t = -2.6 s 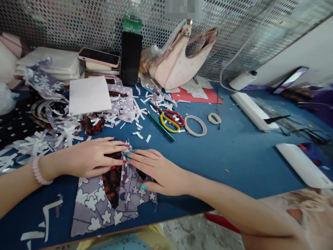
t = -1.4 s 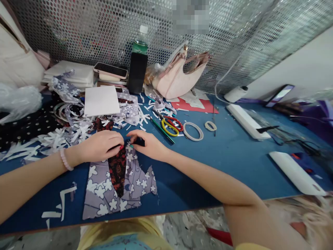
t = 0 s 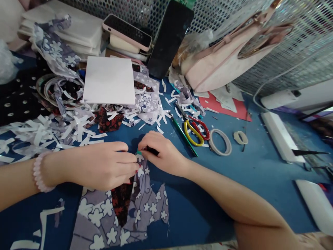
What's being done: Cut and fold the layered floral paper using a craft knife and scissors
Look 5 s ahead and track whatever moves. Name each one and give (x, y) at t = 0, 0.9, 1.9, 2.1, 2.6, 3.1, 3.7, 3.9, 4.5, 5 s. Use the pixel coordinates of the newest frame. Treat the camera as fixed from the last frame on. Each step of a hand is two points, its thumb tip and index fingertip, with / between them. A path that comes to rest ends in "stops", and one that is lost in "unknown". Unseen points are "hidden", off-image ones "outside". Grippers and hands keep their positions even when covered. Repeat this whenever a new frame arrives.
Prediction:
green craft knife: (183, 135) (183, 135) (183, 135) (183, 135) (183, 135) (183, 135) (183, 135) (181, 132) (176, 122) (163, 164)
left hand: (128, 178)/(136, 185) (132, 176)/(141, 175) (128, 167)/(137, 164) (131, 171)/(132, 167) (127, 180)/(125, 178) (122, 179)/(122, 180) (126, 178)/(127, 184) (131, 180)/(136, 180) (131, 179)/(140, 176) (123, 183)/(131, 186)
right hand: (142, 148)/(141, 154) (149, 155)/(141, 152) (146, 151)/(146, 156) (146, 172)/(142, 176) (153, 159)/(151, 160) (148, 158)/(145, 161) (153, 151)/(150, 158) (164, 133)/(159, 137) (179, 127)/(178, 129) (173, 159)/(159, 157)

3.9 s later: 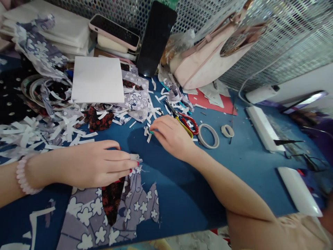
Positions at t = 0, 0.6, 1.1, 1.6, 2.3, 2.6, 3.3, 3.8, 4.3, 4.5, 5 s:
green craft knife: (172, 128) (165, 119) (154, 159) (157, 158) (158, 158) (157, 158) stops
left hand: (122, 176)/(128, 177) (122, 176)/(132, 173) (115, 180)/(123, 183) (114, 184)/(123, 183) (115, 182)/(125, 183) (116, 184)/(123, 182) (116, 182)/(127, 182) (116, 179)/(125, 181) (115, 183)/(123, 184) (114, 184)/(124, 183) (112, 184)/(122, 184)
right hand: (153, 130)/(150, 134) (169, 124)/(168, 126) (163, 154)/(151, 154) (166, 154)/(155, 153) (167, 154)/(156, 153) (166, 154)/(155, 153) (163, 155)/(153, 156) stops

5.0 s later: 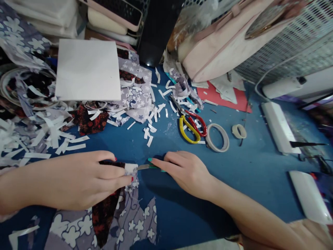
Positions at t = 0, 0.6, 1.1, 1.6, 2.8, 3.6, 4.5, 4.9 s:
layered purple floral paper: (104, 219) (102, 220) (102, 219) (101, 220) (102, 219) (102, 218) (102, 212) (102, 210)
green craft knife: (155, 167) (155, 165) (156, 155) (176, 156) (176, 156) (142, 154) (177, 155) (147, 151)
left hand: (106, 194)/(117, 193) (113, 192)/(119, 187) (113, 193)/(119, 188) (112, 191)/(115, 192) (112, 190)/(116, 191) (112, 189)/(120, 188) (115, 179)/(125, 157) (111, 175)/(132, 164)
right hand: (165, 163)/(151, 161) (164, 161)/(150, 158) (160, 156)/(151, 148) (132, 164)/(133, 169) (135, 163)/(135, 168) (150, 154)/(139, 156) (129, 160)/(132, 158) (140, 149)/(140, 145)

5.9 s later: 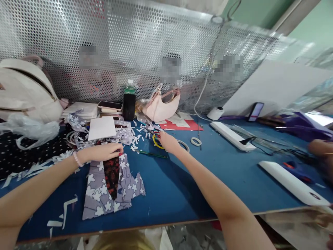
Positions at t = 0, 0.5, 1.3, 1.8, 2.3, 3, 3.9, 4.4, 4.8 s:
layered purple floral paper: (112, 181) (111, 169) (112, 156) (113, 157) (115, 154) (115, 154) (114, 155) (116, 166) (114, 161)
scissors with red and yellow handles: (157, 140) (161, 139) (153, 144) (165, 137) (165, 143) (162, 141) (167, 143) (171, 144) (171, 145)
left hand: (121, 153)/(120, 156) (119, 142)/(124, 141) (122, 143)/(119, 143) (135, 142)/(127, 146) (132, 134)/(132, 138) (133, 137)/(132, 140) (135, 141)/(132, 142) (137, 149)/(129, 146) (136, 143)/(133, 148)
right hand: (158, 138)/(159, 136) (152, 141)/(152, 135) (149, 144)/(148, 142) (159, 137)/(157, 135) (162, 144)/(159, 141) (159, 143)/(156, 140) (164, 145)/(161, 142) (169, 148)/(166, 145) (170, 148)/(166, 145)

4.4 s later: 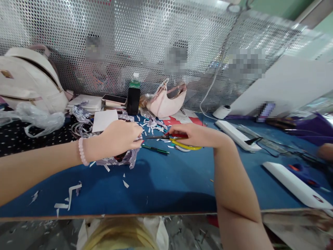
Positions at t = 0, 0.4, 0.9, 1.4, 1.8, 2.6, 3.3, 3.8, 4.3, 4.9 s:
scissors with red and yellow handles: (174, 139) (175, 139) (172, 140) (166, 142) (164, 142) (161, 143) (167, 143) (164, 144) (160, 144) (167, 142)
left hand: (140, 141)/(132, 139) (140, 135)/(136, 140) (140, 135)/(136, 138) (141, 136)/(137, 140) (141, 135)/(136, 139) (141, 137)/(137, 140) (141, 138)/(136, 141) (143, 137)/(137, 140) (144, 138)/(138, 141) (141, 128)/(136, 134)
right hand: (172, 142)/(169, 139) (173, 142)/(169, 139) (171, 141)/(167, 140) (164, 144)/(162, 141) (161, 144)/(164, 142) (156, 145)/(157, 142) (164, 144)/(164, 143) (161, 145)/(161, 143) (157, 145)/(160, 142) (164, 143)/(164, 142)

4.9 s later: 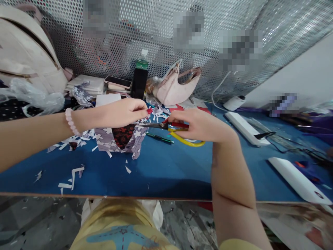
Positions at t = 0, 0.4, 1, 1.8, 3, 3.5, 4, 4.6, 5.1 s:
layered purple floral paper: (122, 135) (122, 137) (122, 136) (123, 136) (123, 135) (123, 134) (123, 139) (126, 152) (126, 155)
scissors with red and yellow handles: (175, 129) (174, 128) (171, 129) (169, 130) (168, 129) (170, 129) (180, 116) (171, 122) (166, 127)
left hand: (147, 112)/(141, 119) (141, 123)/(137, 122) (145, 123)/(138, 123) (146, 123)/(142, 124) (146, 121)/(142, 123) (143, 115)/(142, 119) (148, 130)/(132, 132) (124, 127)/(127, 124) (128, 134)/(131, 135)
right hand: (172, 131)/(171, 129) (171, 130)/(170, 128) (169, 130)/(170, 128) (164, 131)/(168, 129) (165, 130)/(167, 128) (166, 131)/(169, 128) (171, 117)/(175, 116) (165, 123)/(169, 122) (161, 127)/(167, 126)

